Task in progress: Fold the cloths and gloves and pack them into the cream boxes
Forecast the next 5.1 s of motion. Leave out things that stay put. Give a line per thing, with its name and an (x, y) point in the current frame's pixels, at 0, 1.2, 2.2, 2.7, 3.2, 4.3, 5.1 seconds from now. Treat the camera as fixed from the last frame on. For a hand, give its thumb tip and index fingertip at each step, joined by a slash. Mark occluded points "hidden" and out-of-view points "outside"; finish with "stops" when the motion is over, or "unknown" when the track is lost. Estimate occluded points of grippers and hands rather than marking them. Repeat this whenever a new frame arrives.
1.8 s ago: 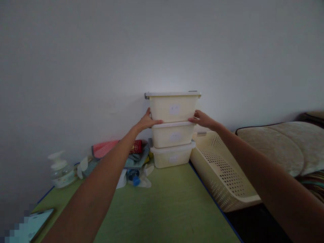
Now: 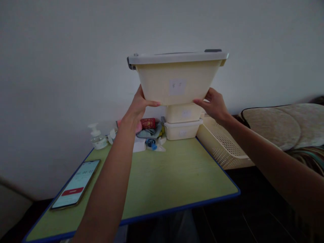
cream plastic box: (177, 82) (151, 175) (154, 179) stops
white lid with grey handle: (177, 57) (150, 149) (152, 155) stops
left hand: (162, 103)/(157, 84) (137, 188)/(133, 169) unknown
right hand: (192, 99)/(195, 91) (169, 181)/(174, 167) (187, 176)/(184, 173) (183, 136)/(180, 137) unknown

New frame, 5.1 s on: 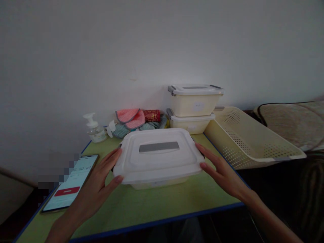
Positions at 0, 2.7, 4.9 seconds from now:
white lid with grey handle: (159, 151) (198, 87) (197, 88)
left hand: (121, 172)/(122, 150) (185, 87)/(170, 82) unknown
right hand: (198, 163)/(193, 144) (228, 81)/(227, 79) unknown

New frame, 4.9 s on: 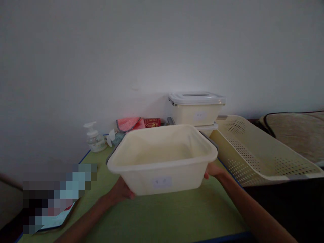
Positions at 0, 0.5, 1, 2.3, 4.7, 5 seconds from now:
cream plastic box: hidden hidden (158, 156) (162, 150) (208, 162) (208, 162)

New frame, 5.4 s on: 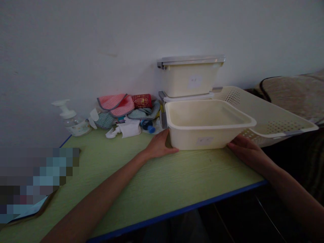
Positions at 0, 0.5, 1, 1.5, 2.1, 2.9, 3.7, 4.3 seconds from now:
white glove: (127, 128) (127, 128) (127, 128) (127, 128) (127, 125) (125, 126) (127, 134) (126, 135)
left hand: (178, 150)/(174, 132) (178, 150)/(173, 130) (165, 148)/(161, 126) (131, 131)/(125, 114) (130, 139)/(131, 132) (129, 140)/(130, 138) (124, 122)/(122, 113) (122, 119)/(126, 113)
right hand: (226, 143)/(223, 136) (225, 143)/(221, 135) (257, 150)/(269, 134) (158, 180)/(130, 188) (133, 129)/(133, 117) (131, 129)/(131, 128) stops

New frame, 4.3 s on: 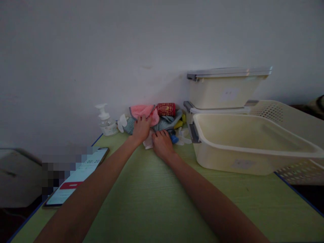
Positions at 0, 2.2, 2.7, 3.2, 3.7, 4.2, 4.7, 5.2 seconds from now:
pink cloth with striped trim: (144, 113) (153, 146) (149, 148) (149, 150) (150, 150) (146, 151) (145, 144) (148, 141)
left hand: (147, 125)/(151, 120) (146, 142)/(149, 142) (140, 141)/(137, 147) (143, 141)/(144, 143) (141, 139)/(139, 138) (116, 138)/(114, 129) (112, 116)/(114, 113) (95, 138)/(99, 139)
right hand: (154, 139)/(152, 136) (153, 136)/(148, 132) (163, 139)/(157, 135) (155, 160)/(151, 138) (167, 141)/(162, 128) (181, 129)/(180, 117) (181, 112)/(177, 114) (198, 158)/(191, 162)

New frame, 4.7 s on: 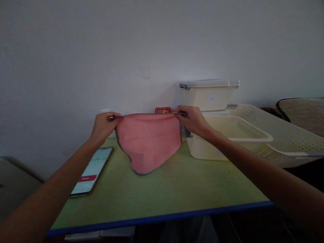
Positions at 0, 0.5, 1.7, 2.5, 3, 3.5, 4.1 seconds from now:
pink cloth with striped trim: (149, 140) (154, 133) (159, 183) (160, 184) (159, 182) (158, 180) (160, 179)
left hand: (121, 118)/(122, 116) (113, 133)/(114, 135) (160, 160)/(165, 155) (157, 160)/(153, 148) (154, 157)/(151, 145) (151, 157)/(144, 145) (157, 181)/(156, 160)
right hand: (177, 113)/(173, 115) (190, 142)/(186, 147) (149, 153)/(147, 145) (156, 154)/(159, 143) (162, 149)/(165, 140) (166, 146)/(164, 141) (155, 171)/(152, 157)

